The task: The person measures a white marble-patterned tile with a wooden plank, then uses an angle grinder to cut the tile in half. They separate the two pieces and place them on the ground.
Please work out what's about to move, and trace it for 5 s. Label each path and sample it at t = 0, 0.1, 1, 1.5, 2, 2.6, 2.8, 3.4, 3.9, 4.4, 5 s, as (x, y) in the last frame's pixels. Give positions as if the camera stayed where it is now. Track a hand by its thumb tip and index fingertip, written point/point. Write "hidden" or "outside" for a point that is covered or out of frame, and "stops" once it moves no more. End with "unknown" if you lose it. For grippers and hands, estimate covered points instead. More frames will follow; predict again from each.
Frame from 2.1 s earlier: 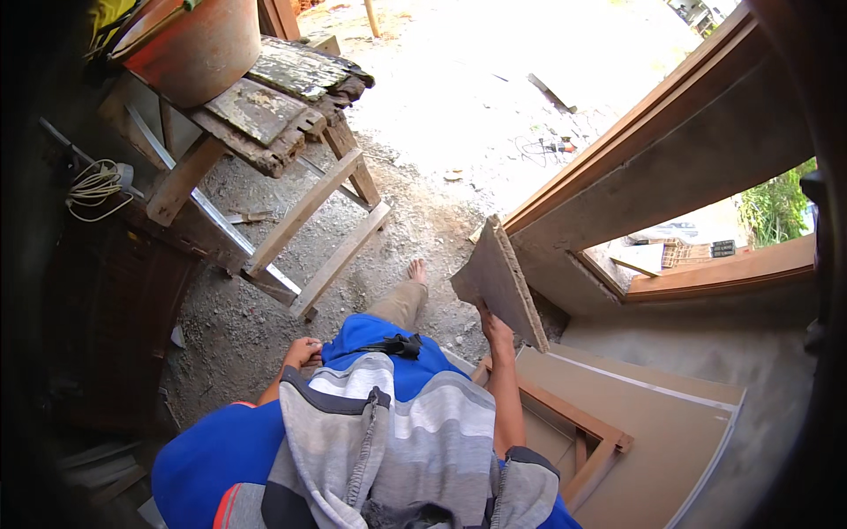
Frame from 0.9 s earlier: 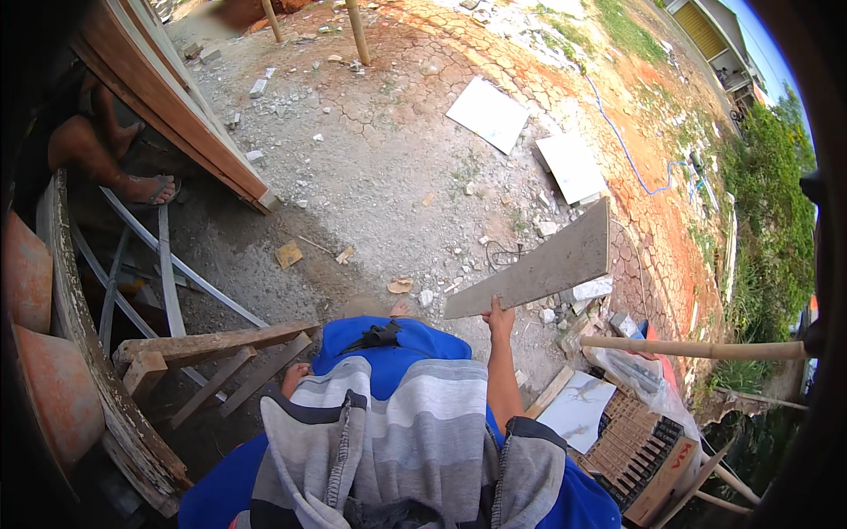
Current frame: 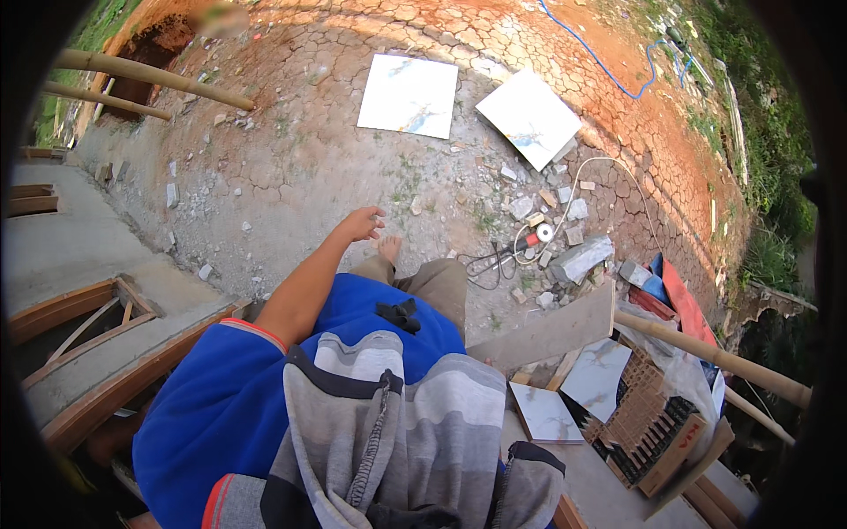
long wooden plank: (549, 335) (543, 334) (547, 70) (545, 113) (525, 134) (529, 128) (535, 125) (533, 114) (530, 123) stops
left hand: (375, 223)/(381, 220) (386, 209)/(392, 210) (515, 44)/(525, 76) (558, 87)/(551, 94) (530, 111)/(525, 117) (534, 101)/(527, 106) (535, 99)/(531, 111) (532, 96)/(529, 104) (530, 108)/(521, 114) (535, 106)/(525, 111) (538, 108)/(527, 112)
right hand: (478, 363)/(483, 366) (475, 358)/(483, 359) (602, 145)/(602, 140) (578, 106)/(585, 95) (524, 140)/(530, 146) (523, 146)/(527, 150) (539, 136)/(541, 140) (524, 143)/(522, 147) (511, 148)/(511, 150) (514, 153)/(513, 157) (515, 157)/(514, 160)

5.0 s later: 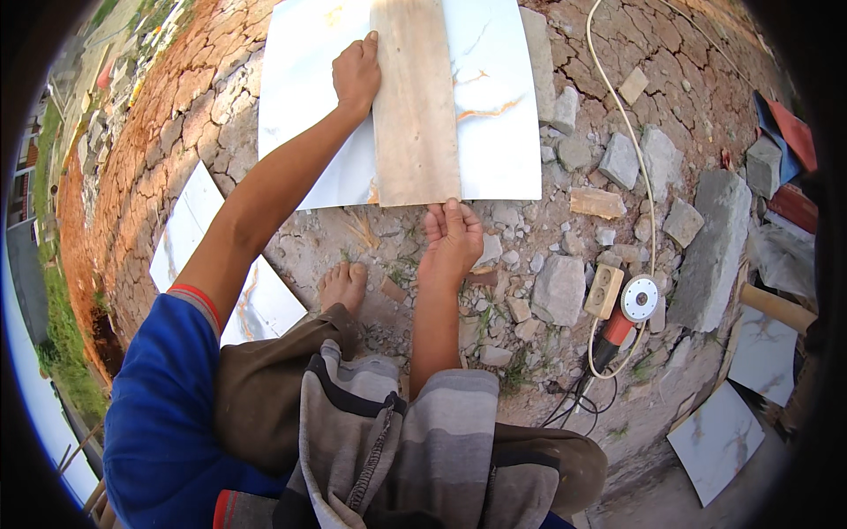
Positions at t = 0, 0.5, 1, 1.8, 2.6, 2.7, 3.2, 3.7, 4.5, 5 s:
long wooden plank: (414, 79) (417, 82) (416, 72) (416, 71) (416, 74) (416, 76) (419, 94) (421, 97) stops
left hand: (374, 33)/(370, 66) (380, 35)/(371, 64) (382, 37)/(371, 63) (386, 36)/(372, 60) (391, 36)/(359, 49) (404, 9)/(376, 23) (469, 18)/(444, 21) (466, 17)/(447, 18) (459, 16)/(448, 15) (454, 15)/(448, 13)

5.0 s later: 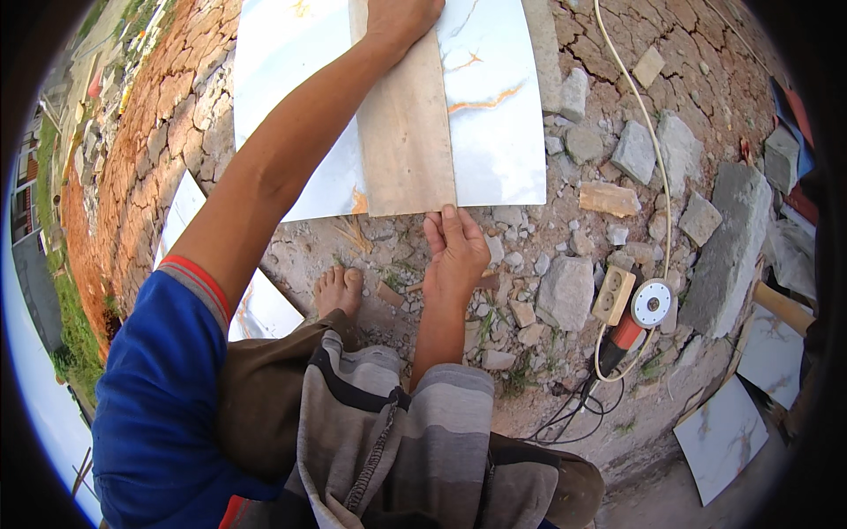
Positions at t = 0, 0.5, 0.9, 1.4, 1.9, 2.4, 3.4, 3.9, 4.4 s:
long wooden plank: (404, 95) (404, 63) (403, 56) (403, 56) (401, 56) (403, 57) (394, 41) (393, 12) outside
left hand: outside outside outside outside outside outside outside outside (428, 3)/outside
right hand: (451, 209)/(452, 207) (453, 210)/(453, 209) (456, 212)/(455, 211) (455, 211)/(454, 210) (456, 211)/(455, 210) (455, 212)/(455, 210) outside outside outside

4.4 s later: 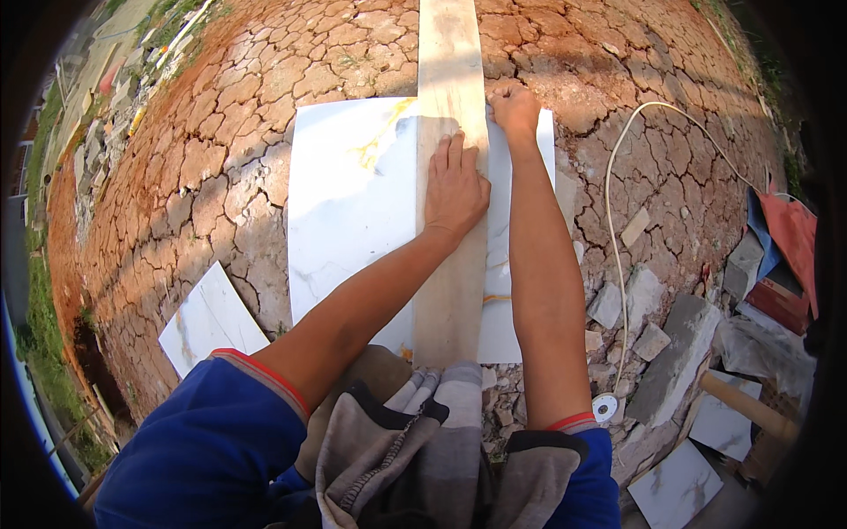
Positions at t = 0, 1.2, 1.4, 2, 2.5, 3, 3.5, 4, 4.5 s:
long wooden plank: (453, 179) (449, 199) (450, 191) (448, 225) (447, 221) (285, 252) (224, 316) stops
small silver coin: hidden hidden hidden hidden (462, 362) (479, 354) (369, 341) (339, 345) (271, 341)
left hand: (476, 175)/(471, 149) (471, 168)/(469, 149) (472, 171)/(470, 152) (471, 168)/(470, 146) (487, 161)/(464, 138) (339, 142)/(325, 111) (257, 318)/(256, 301) (328, 344)/(337, 343) (264, 341)/(269, 342)
right hand: (492, 96)/(494, 95) (508, 110)/(512, 113) (489, 95)/(492, 103) (487, 251)/(495, 257) (467, 362)/(461, 366) (480, 360)/(477, 366) (383, 347)/(381, 351) (368, 355)/(369, 332) (461, 169)/(459, 128)

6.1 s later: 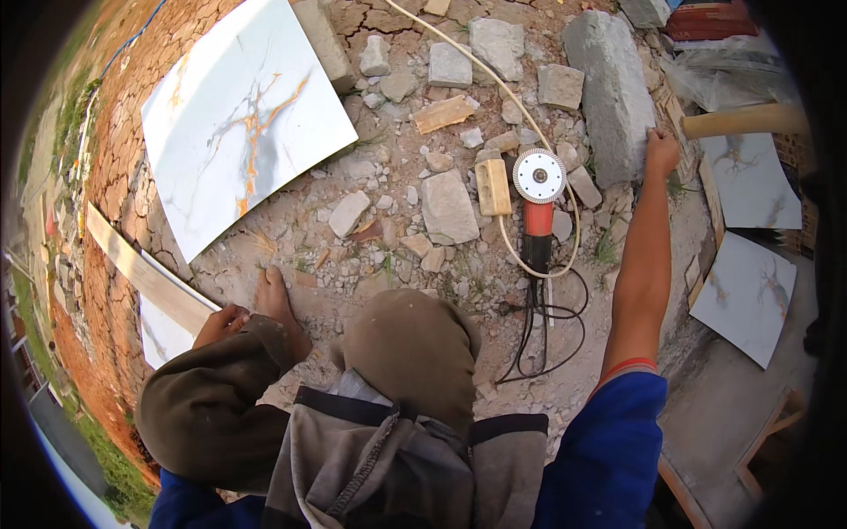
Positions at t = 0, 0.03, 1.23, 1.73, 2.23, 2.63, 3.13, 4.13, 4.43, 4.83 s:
red and black angle grinder: (537, 216) (537, 216) (712, 205) outside outside (163, 26) hidden (97, 48) (155, 18) (145, 35)
beige power strip with white cord: (492, 186) (492, 186) (492, 186) (492, 186) (492, 186) (541, 289) (583, 291) (576, 343) stops
left hand: (244, 315)/(243, 317) (241, 318)/(241, 318) (594, 496)/(608, 190) unknown
right hand: (649, 129)/(660, 130) (652, 131)/(663, 134) (673, 207)/(730, 178) (481, 211)/(530, 145) (787, 263)/(779, 270) (623, 30)/(619, 40) (681, 297)/(677, 300) (493, 399)/(498, 385) (532, 348)/(536, 352) (573, 357)/(563, 362)

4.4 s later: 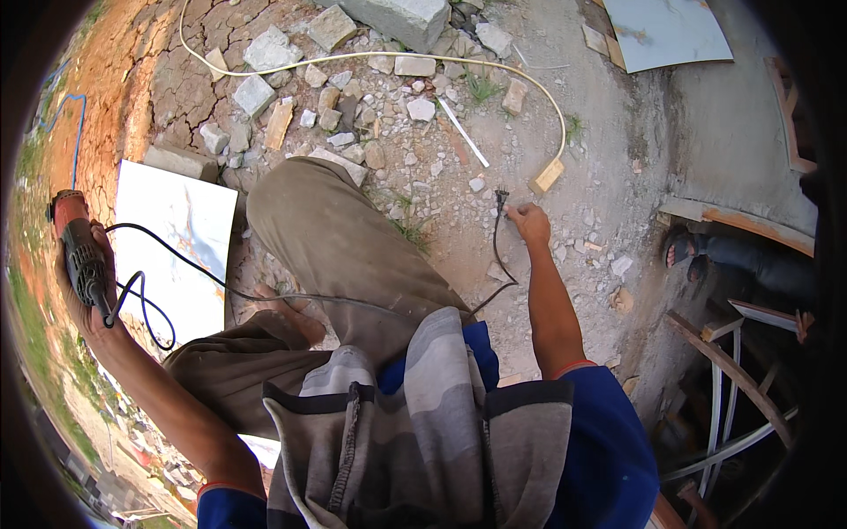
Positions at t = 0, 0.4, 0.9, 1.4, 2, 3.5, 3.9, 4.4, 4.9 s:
red and black angle grinder: (79, 249) (83, 260) (84, 276) (89, 268) (96, 248) (99, 245) (95, 245) (67, 279) (69, 363)
beige power strip with white cord: (548, 176) (548, 176) (542, 165) (543, 180) (539, 184) (527, 195) (525, 195) (536, 193) hidden
left hand: (63, 252)/(84, 224) (67, 259)/(89, 232) (67, 273)/(87, 247) (72, 268)/(97, 243) (78, 247)/(103, 224) (79, 244)/(103, 220) (78, 242)/(102, 220) (51, 280)/(66, 257) (68, 363)/(72, 346)
right hand: (514, 211)/(523, 211) (555, 188)/(552, 199) (535, 159)/(540, 171) (528, 190)/(556, 189) (535, 204)/(548, 200) (525, 203)/(532, 208) (522, 204)/(531, 204) (534, 204)/(543, 205) (515, 168)/(527, 160)

